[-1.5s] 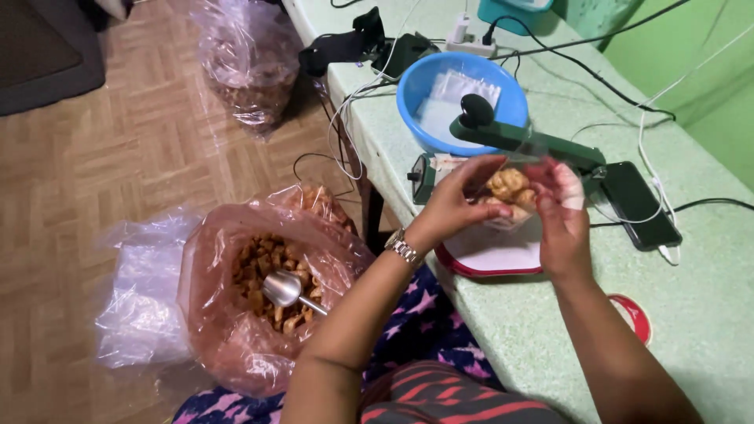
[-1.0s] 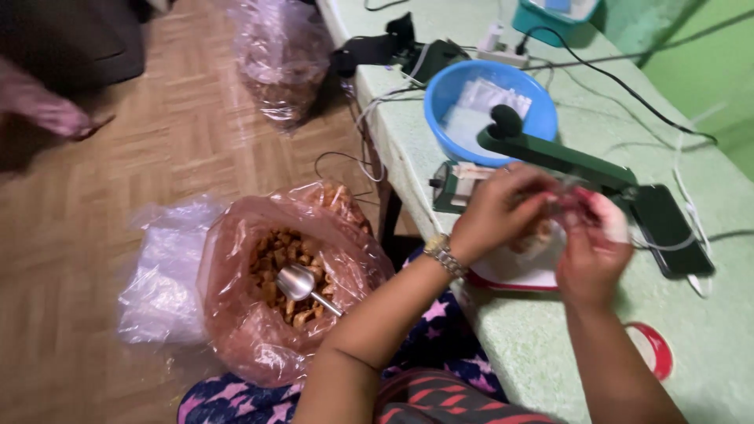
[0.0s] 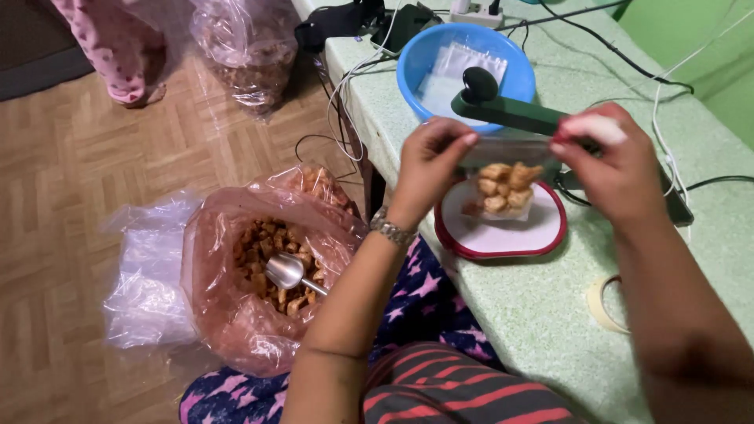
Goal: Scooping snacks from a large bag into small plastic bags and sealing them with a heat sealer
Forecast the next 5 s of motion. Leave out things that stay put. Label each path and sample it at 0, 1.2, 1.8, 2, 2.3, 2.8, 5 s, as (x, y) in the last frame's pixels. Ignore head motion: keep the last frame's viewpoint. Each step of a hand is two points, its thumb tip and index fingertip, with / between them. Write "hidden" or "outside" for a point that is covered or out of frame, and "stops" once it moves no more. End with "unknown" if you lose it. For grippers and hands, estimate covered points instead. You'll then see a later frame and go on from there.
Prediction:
green heat sealer: (530, 132) (530, 132) (530, 132) (509, 132) (514, 133) (511, 132) (506, 138)
left hand: (471, 141)/(471, 141) (455, 122)/(461, 121) (477, 94)/(461, 97) (514, 78)/(490, 86) (519, 72)/(494, 72) (513, 61)/(497, 63) (456, 123)/(453, 121)
right hand: (556, 154)/(560, 135) (508, 118)/(515, 122) (502, 111)/(521, 119) (506, 105)/(527, 117) (526, 97)/(534, 87) (532, 180)/(528, 146) (748, 244)/outside

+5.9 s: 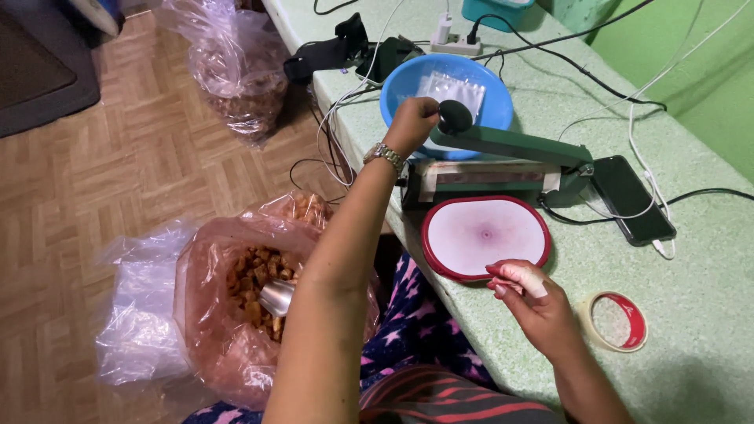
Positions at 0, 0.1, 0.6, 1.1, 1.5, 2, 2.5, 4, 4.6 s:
small clear plastic snack bag: hidden hidden (426, 87) (241, 272) (221, 423) (219, 406) (234, 404) (214, 389) (208, 387)
metal scoop: (278, 298) (278, 298) (278, 298) (278, 298) (280, 285) (313, 253) (340, 226) (278, 222) (277, 234)
large pink plastic bag of snacks: (253, 294) (253, 294) (253, 294) (253, 294) (253, 294) (258, 296) (287, 271) (244, 287) (261, 288)
left hand: (435, 121)/(439, 118) (433, 118)/(439, 115) (402, 89)/(395, 75) (225, 272)/(213, 266) outside (213, 397)/(206, 402) (218, 402)/(211, 406) (214, 398)/(205, 399) (214, 394)/(203, 397)
right hand: (498, 291)/(495, 268) (498, 291)/(494, 270) (456, 297)/(449, 282) (334, 284)/(338, 279) (315, 301)/(322, 295) (337, 250)/(342, 251) (373, 210)/(381, 212) (304, 210)/(314, 199) (314, 214)/(318, 215)

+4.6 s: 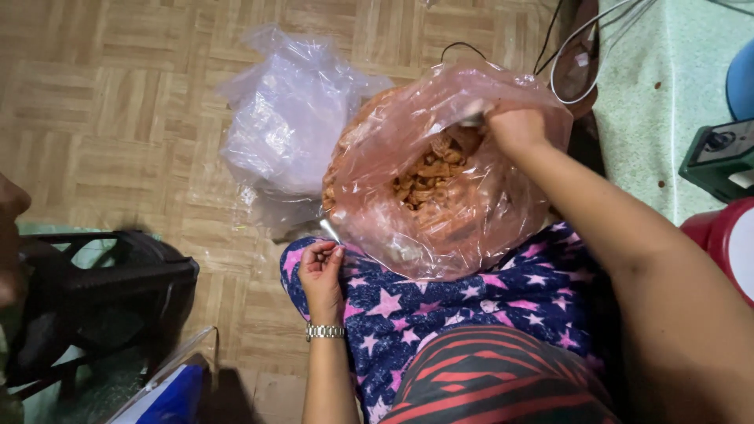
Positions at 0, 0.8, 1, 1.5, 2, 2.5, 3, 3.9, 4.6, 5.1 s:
small clear plastic snack bag: (338, 238) (338, 230) (343, 228) (342, 230) (341, 228) (341, 227) (342, 223) (348, 228) (347, 223) (354, 198)
metal scoop: (474, 117) (487, 112) (503, 114) (520, 114) (451, 158) (502, 120) (440, 163) (460, 129) (443, 161) (427, 177)
left hand: (342, 248)/(330, 244) (345, 242)/(333, 239) (345, 241)/(334, 238) (345, 242)/(334, 239) (345, 240)/(335, 236) (344, 241)/(334, 238) (350, 240)/(337, 231) (347, 249)/(333, 235) (346, 240)/(339, 231) (357, 212)/(349, 207)
right hand: (501, 113)/(502, 118) (505, 110)/(510, 114) (527, 132)/(531, 133) (538, 111)/(541, 119) (469, 174)/(463, 167) (517, 121)/(523, 125) (450, 165)/(450, 176) (484, 141)/(488, 142) (463, 181)/(463, 171) (453, 189)/(453, 182)

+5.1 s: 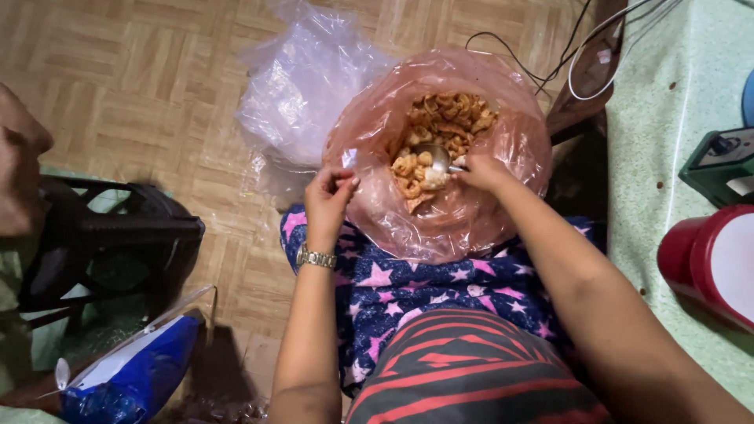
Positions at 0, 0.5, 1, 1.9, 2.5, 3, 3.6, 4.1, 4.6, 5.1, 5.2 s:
small clear plastic snack bag: (356, 167) (375, 162) (402, 156) (437, 168) (444, 161) (421, 151) (485, 143) (564, 139) outside outside outside
metal scoop: (435, 160) (437, 154) (453, 144) (469, 149) (469, 150) (484, 133) (503, 165) stops
left hand: (358, 181)/(350, 175) (375, 164)/(362, 153) (393, 152)/(393, 139) (437, 164)/(439, 127) (439, 162)/(441, 133) (397, 132)/(407, 113) (474, 93)/(497, 76) (548, 193)/(550, 127) outside outside outside
right hand: (459, 175)/(461, 169) (454, 179)/(457, 167) (482, 183)/(488, 163) (504, 174)/(519, 160) (498, 152)/(502, 151) (506, 153)/(515, 148) (501, 138)/(501, 125) (601, 134)/(606, 123) outside outside outside

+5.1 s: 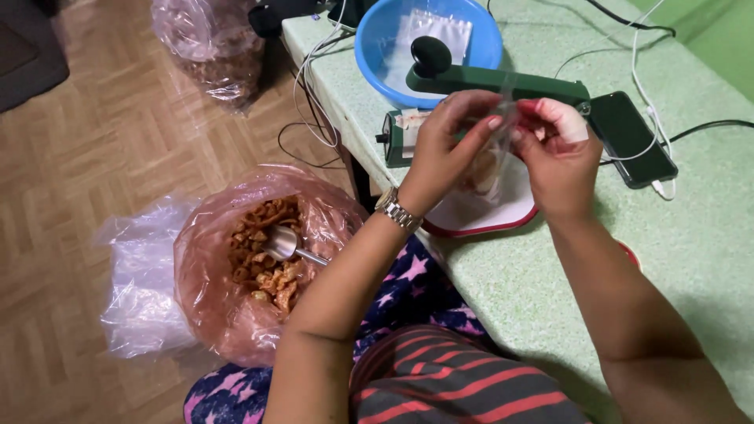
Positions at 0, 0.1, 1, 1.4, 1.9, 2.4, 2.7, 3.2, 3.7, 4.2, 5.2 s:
small clear plastic snack bag: (489, 163) (485, 164) (431, 159) (434, 164) (483, 171) (480, 163) (485, 167) (481, 166) (477, 160) (483, 165) hidden
green heat sealer: (495, 108) (495, 108) (495, 108) (495, 108) (495, 108) (495, 108) (472, 124) (493, 131) (504, 135) (479, 113) (479, 113)
left hand: (502, 123)/(498, 99) (506, 120)/(502, 100) (360, 119)/(362, 120) (376, 121)/(372, 125) (418, 100)/(427, 103) (426, 90)/(428, 92) (463, 56)/(442, 76) (457, 58)/(448, 76) (457, 57)/(446, 69) outside/(479, 8) (372, 129)/(357, 124)
right hand: (501, 132)/(520, 103) (501, 131)/(521, 100) (421, 74)/(418, 74) (431, 74)/(439, 82) (485, 94)/(491, 94) (489, 88)/(494, 93) (487, 84)/(501, 88) (510, 164)/(509, 132) (496, 160)/(491, 130) (505, 183)/(502, 140) (426, 198)/(443, 139)

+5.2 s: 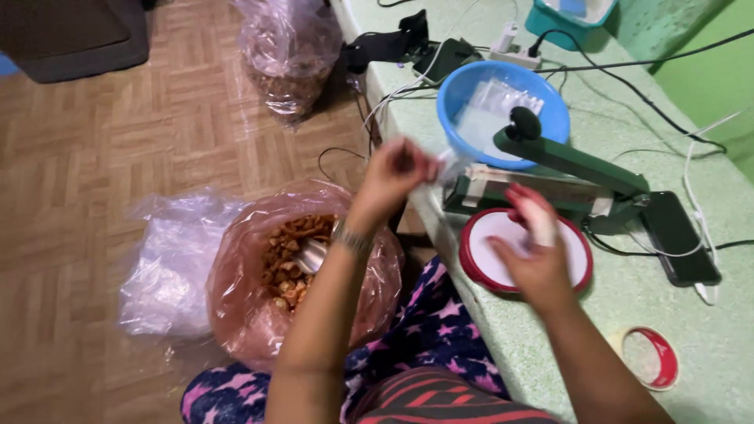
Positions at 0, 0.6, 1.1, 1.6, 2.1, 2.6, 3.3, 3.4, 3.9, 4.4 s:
small clear plastic snack bag: (450, 171) (292, 344) (267, 360) (262, 352) (272, 351) (259, 280) (255, 279) (249, 275) (248, 265) (251, 261)
metal scoop: (311, 257) (311, 257) (302, 259) (287, 275) stops
large rectangular fried snack piece: hidden hidden hidden hidden hidden (308, 244) (300, 251) (294, 252) (276, 261) (289, 265)
left hand: (439, 174)/(426, 166) (277, 355)/(267, 354) (251, 367)/(243, 361) (236, 360)/(236, 353) (243, 357)/(241, 349) (254, 291)/(247, 284) (271, 282)/(257, 280) (263, 279)/(259, 283) (271, 283)/(247, 250) (296, 295)/(278, 260)
right hand: (481, 249)/(510, 198) (324, 324)/(301, 299) (338, 278)/(347, 271) (299, 236)/(314, 231) (308, 252)/(312, 248) (328, 244)/(332, 242) (329, 252)/(324, 250) (323, 255)/(318, 251) (285, 276)/(287, 267) (306, 282)/(301, 268)

